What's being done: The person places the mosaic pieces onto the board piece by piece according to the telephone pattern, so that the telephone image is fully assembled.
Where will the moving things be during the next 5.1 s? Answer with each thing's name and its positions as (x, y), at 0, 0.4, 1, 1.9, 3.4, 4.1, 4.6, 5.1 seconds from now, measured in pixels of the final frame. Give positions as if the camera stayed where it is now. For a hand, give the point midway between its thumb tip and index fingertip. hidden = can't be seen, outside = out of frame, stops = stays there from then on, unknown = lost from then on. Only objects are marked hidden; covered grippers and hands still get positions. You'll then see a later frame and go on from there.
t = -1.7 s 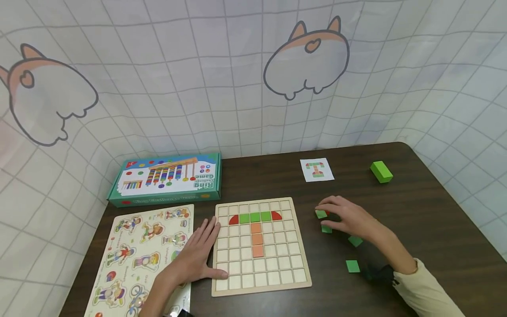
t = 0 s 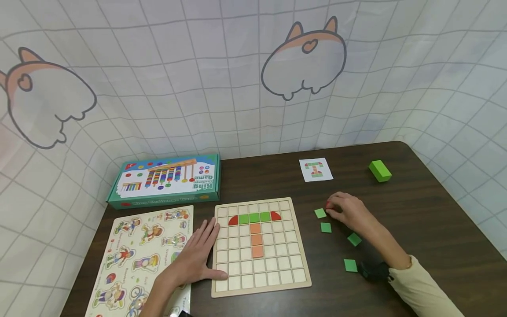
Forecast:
red quarter-circle tile: (329, 206) (272, 256) (269, 251) stops
red quarter-circle tile: (359, 222) (359, 222) (359, 222) (359, 222) (335, 214) (245, 254) stops
right hand: (320, 212) (269, 254) (270, 246) (353, 219) (328, 217) (246, 253) (246, 255) (267, 244)

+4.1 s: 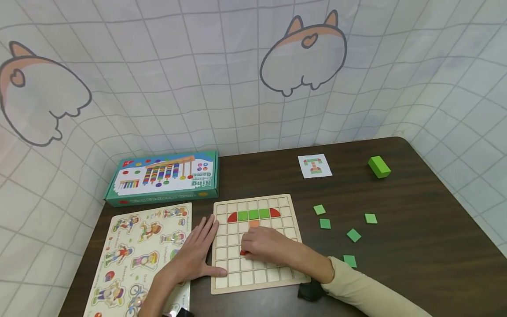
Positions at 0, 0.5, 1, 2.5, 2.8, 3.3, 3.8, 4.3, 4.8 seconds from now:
light green square tile: (319, 210) (319, 210) (319, 210) (318, 209) (310, 206) (273, 223) stops
right hand: (245, 250) (245, 252) (266, 241) (318, 211) (307, 210) (274, 224) (276, 224) (303, 212) (362, 213)

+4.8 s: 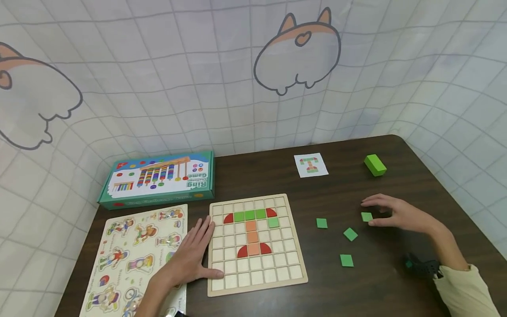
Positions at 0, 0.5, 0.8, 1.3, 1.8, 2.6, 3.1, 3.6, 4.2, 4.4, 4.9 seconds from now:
light green square tile: (367, 217) (367, 217) (365, 215) (335, 201) (235, 225) (228, 231) stops
green square tile: (322, 223) (322, 223) (322, 223) (322, 223) (322, 223) (322, 223) (322, 223) (322, 223) (323, 223) (325, 224) (296, 230)
right hand: (359, 211) (358, 215) (359, 215) (330, 202) (237, 225) (227, 230) (239, 230) (308, 222) (316, 223) (320, 223) (295, 232)

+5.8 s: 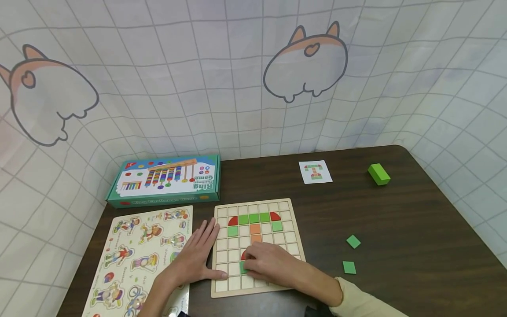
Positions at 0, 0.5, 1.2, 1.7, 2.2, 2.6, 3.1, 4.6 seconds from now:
green square tile: (349, 267) (349, 267) (349, 267) (349, 267) (349, 267) (351, 267) (351, 270) (256, 266)
right hand: (247, 267) (248, 267) (290, 246) (329, 244) (338, 258) (343, 266) (343, 268) (258, 267)

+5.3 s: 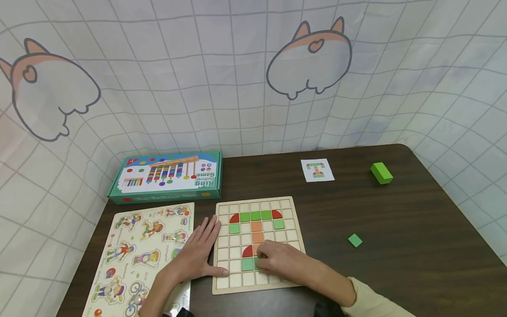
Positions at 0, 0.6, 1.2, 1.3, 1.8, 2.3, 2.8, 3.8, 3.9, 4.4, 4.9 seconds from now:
green square tile: (355, 240) (355, 240) (355, 240) (355, 240) (358, 242) (353, 231) (284, 256) (272, 263) (271, 264) (270, 263) hidden
right hand: (259, 262) (265, 263) (340, 233) (344, 232) (350, 237) (344, 229) (282, 253) (273, 265) stops

